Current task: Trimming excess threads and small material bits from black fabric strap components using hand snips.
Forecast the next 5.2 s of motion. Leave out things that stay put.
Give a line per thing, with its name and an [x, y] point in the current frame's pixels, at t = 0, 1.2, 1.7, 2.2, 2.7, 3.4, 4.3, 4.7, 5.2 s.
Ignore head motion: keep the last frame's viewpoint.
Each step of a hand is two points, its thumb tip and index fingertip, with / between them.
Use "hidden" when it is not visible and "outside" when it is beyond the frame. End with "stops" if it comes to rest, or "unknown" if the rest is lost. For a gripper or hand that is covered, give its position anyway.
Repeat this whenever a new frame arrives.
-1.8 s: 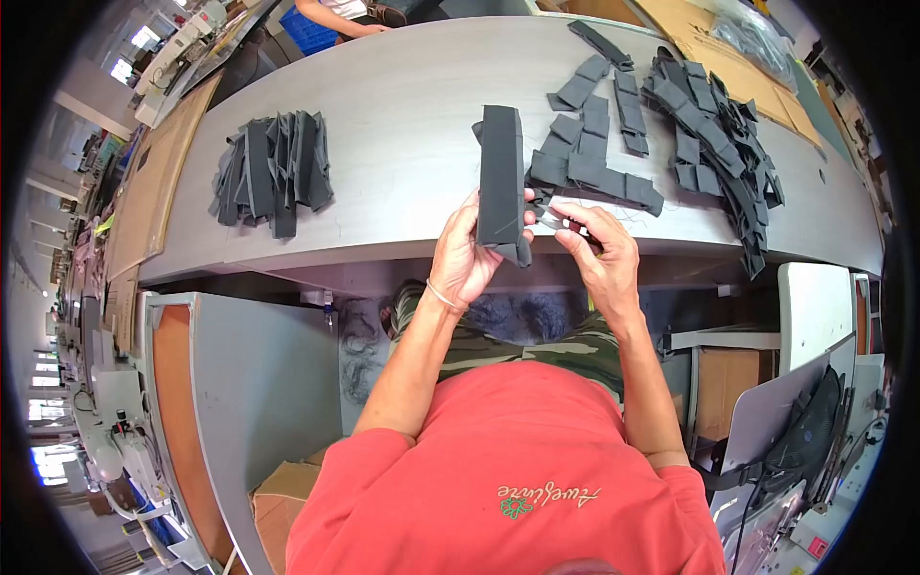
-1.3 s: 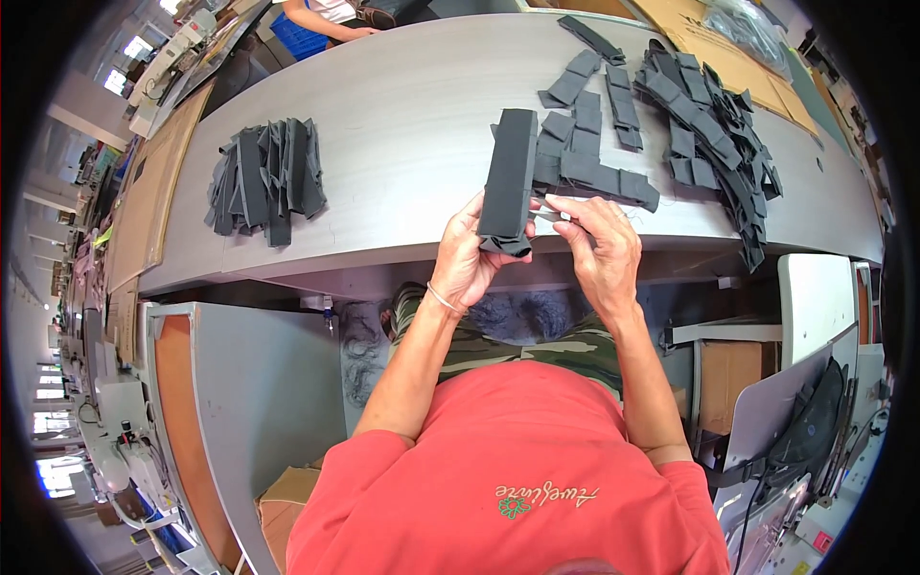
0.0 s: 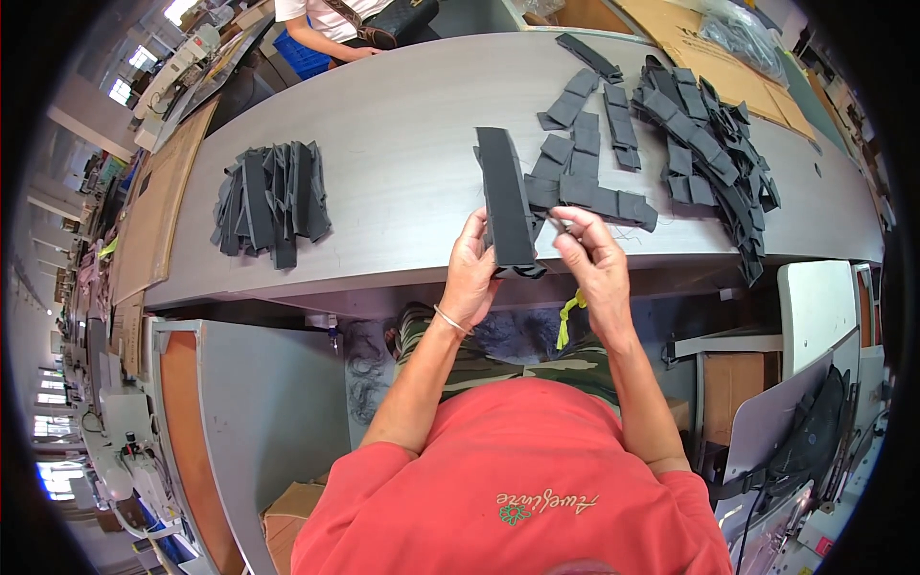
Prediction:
black fabric strap with gray loops: [507, 201] [556, 207] [543, 215] [542, 226] [536, 229] [532, 235] [534, 206] [489, 236] [466, 257]
thread snips with yellow ribbon: [566, 229] [602, 235] [587, 239] [583, 248] [581, 246] [572, 250] [597, 245] [561, 271] [557, 290]
left hand: [510, 237]/[510, 210] [260, 565]/outside unknown
right hand: [555, 240]/[554, 214] [568, 240]/[580, 209] [554, 246]/[563, 219] [551, 254]/[559, 232] [552, 255]/[557, 235] [542, 262]/[546, 245] [563, 257]/[567, 226] [529, 286]/[527, 250] [516, 310]/[514, 273]

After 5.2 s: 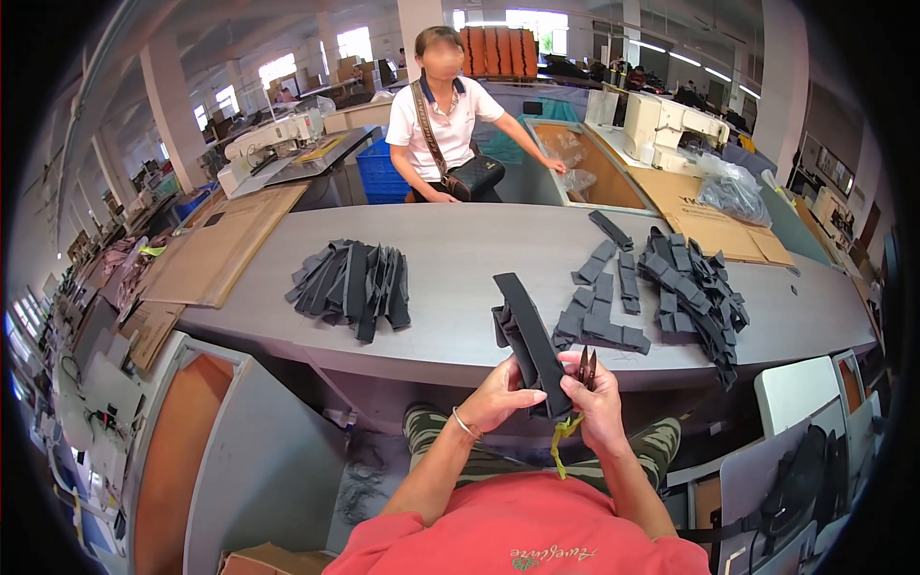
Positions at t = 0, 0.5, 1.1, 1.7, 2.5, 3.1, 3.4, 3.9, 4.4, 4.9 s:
black fabric strap with gray loops: [530, 345] [548, 348] [559, 347] [540, 326] [553, 314] [533, 315] [519, 304] [544, 306] [557, 297] [550, 305]
thread snips with yellow ribbon: [586, 368] [600, 382] [577, 381] [586, 359] [588, 338] [588, 315] [575, 333] [595, 327] [606, 332] [589, 344]
left hand: [540, 396]/[544, 340] [552, 378]/[561, 352] [559, 381]/[563, 362] [551, 343]/[548, 324] [564, 343]/[563, 326] [542, 324]/[542, 324] [516, 310]/[520, 307] [550, 325]/[544, 313] [540, 305]/[539, 299] [557, 307]/[542, 281]
right hand: [559, 382]/[560, 358] [574, 394]/[576, 362] [563, 378]/[568, 371] [576, 368]/[578, 347] [572, 337]/[572, 331] [571, 315]/[568, 324] [557, 332]/[553, 334] [571, 337]/[576, 315] [580, 339]/[586, 322] [564, 352]/[570, 335]

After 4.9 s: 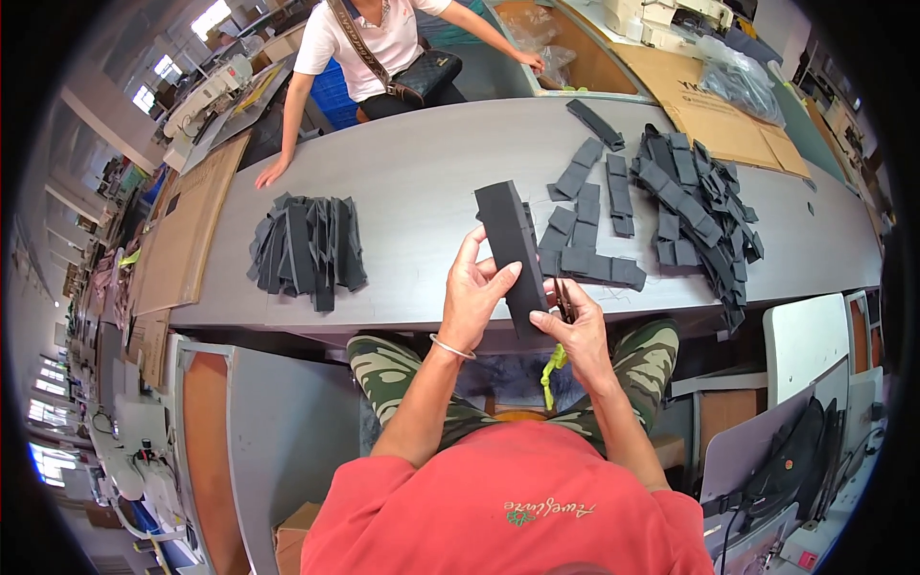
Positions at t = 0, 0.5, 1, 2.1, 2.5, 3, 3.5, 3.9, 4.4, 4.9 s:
black fabric strap with gray loops: [512, 257] [510, 276] [513, 292] [507, 268] [507, 268] [508, 270] [510, 269] [515, 269] stops
thread snips with yellow ribbon: [563, 302] [573, 260] [543, 236] [547, 289] [537, 288] [540, 292] [536, 292] [547, 283] [533, 272] [532, 276]
left hand: [519, 265]/[500, 227] [513, 275]/[502, 230] [509, 294]/[504, 237] [502, 258]/[498, 229] [502, 260]/[500, 234] [501, 259]/[500, 235] [504, 259]/[505, 236] [518, 274]/[510, 237] [521, 277]/[515, 237] [522, 282]/[518, 240]
right hand: [534, 313]/[540, 290] [559, 267]/[560, 238] [543, 242]/[540, 219] [530, 304]/[536, 271] [542, 293]/[534, 280] [545, 293]/[538, 282] [545, 293]/[536, 284] [554, 283]/[548, 277] [542, 274]/[538, 265] [540, 278]/[536, 267]

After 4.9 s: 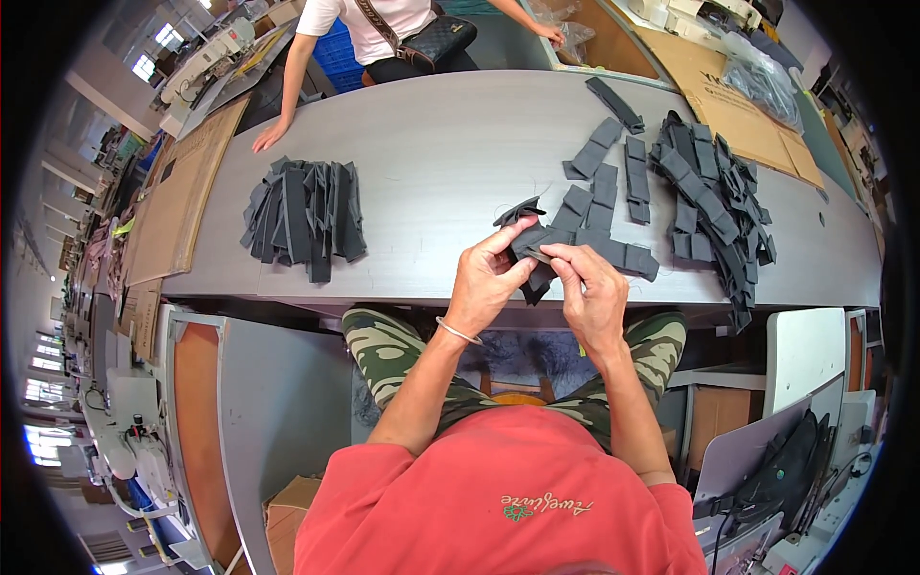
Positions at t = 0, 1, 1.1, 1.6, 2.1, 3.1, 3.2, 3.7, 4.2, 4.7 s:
black fabric strap with gray loops: [532, 247] [526, 260] [531, 263] [523, 266] [508, 258] [501, 229] stops
thread snips with yellow ribbon: [546, 257] [586, 260] [582, 265] [562, 273] [564, 275] [558, 258] [557, 258] [555, 262] [557, 262] [539, 255]
left hand: [535, 263]/[533, 217] [515, 244]/[523, 225] [498, 235]/[521, 227] [530, 256]/[520, 233] [513, 250]/[505, 240] [510, 250]/[493, 220] stops
right hand: [555, 261]/[551, 249] [568, 258]/[566, 238] [562, 261]/[564, 240] [543, 272]/[540, 257] [548, 279]/[545, 261] [566, 266]/[567, 255] [567, 267]/[567, 256] [569, 268]/[566, 258] [568, 268]/[566, 256] [544, 258]/[545, 246]

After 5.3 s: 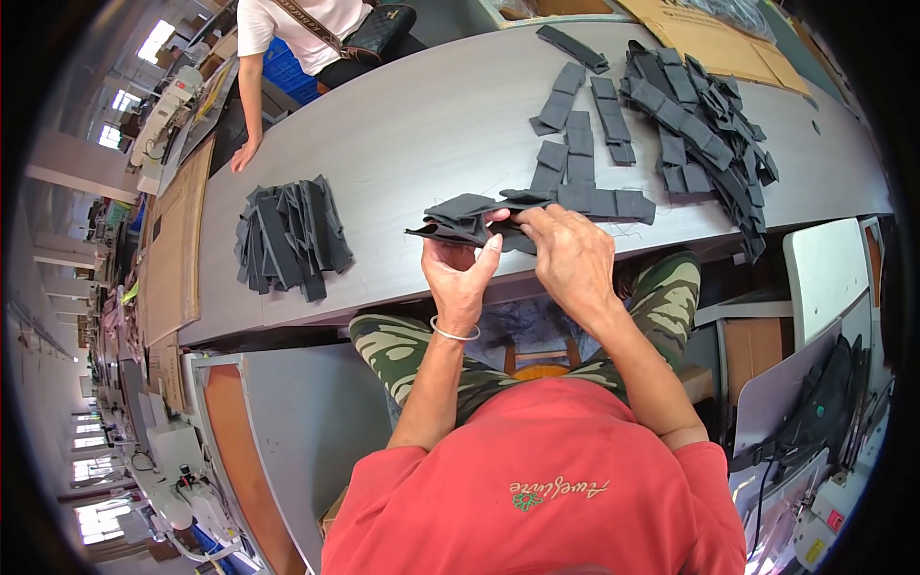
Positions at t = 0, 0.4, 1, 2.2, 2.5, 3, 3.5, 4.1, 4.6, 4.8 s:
black fabric strap with gray loops: [477, 218] [480, 219] [481, 230] [497, 243] [496, 240] [518, 260] [514, 253] [527, 249] [529, 256] [522, 247]
thread snips with yellow ribbon: [522, 229] [524, 228] [539, 230] [535, 234] [529, 235] [549, 222] [571, 214] [559, 224] [567, 229] [550, 221]
left hand: [498, 239]/[473, 208] [499, 241]/[474, 208] [477, 233]/[463, 206] [514, 251]/[489, 190] [510, 250]/[493, 191] [534, 271]/[496, 191] [515, 259]/[516, 217] [516, 239]/[518, 237] [515, 237]/[523, 244] [504, 223]/[505, 247]
right hand: [530, 229]/[528, 222] [533, 229]/[531, 220] [552, 233]/[539, 221] [551, 239]/[538, 224] [550, 239]/[538, 225] [536, 236]/[534, 199] [546, 224]/[543, 201] [543, 225]/[544, 216] [543, 228]/[547, 224] [552, 217]/[547, 208]

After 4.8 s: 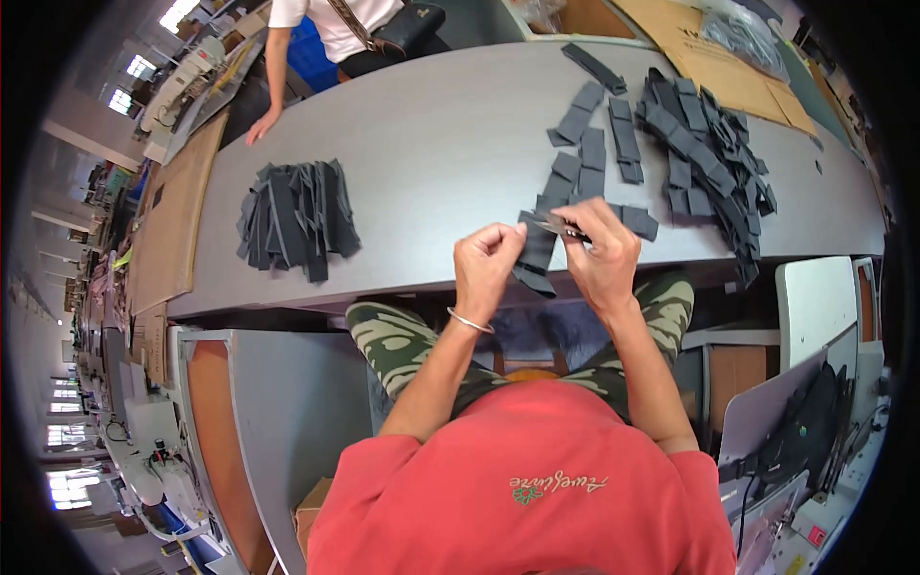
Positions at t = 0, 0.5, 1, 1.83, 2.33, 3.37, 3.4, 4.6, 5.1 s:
black fabric strap with gray loops: [535, 253] [531, 259] [532, 262] [532, 262] [525, 256] stops
thread snips with yellow ribbon: [565, 230] [584, 225] [562, 238] [553, 239] [572, 243] [603, 242] [611, 239] [565, 237] [568, 237]
left hand: [520, 227]/[518, 251] [519, 234]/[522, 251] [520, 236]/[523, 252] [520, 239]/[522, 254] [511, 233]/[516, 249] [512, 233]/[522, 252] [511, 233]/[521, 251] [510, 237]/[533, 236] [512, 235]/[536, 238]
right hand: [566, 227]/[564, 217] [580, 235]/[579, 213] [565, 244]/[562, 228] [569, 241]/[556, 230] [584, 248]/[574, 233] [575, 231]/[578, 238] [583, 228]/[585, 236] [560, 243]/[554, 227] [564, 240]/[557, 228]

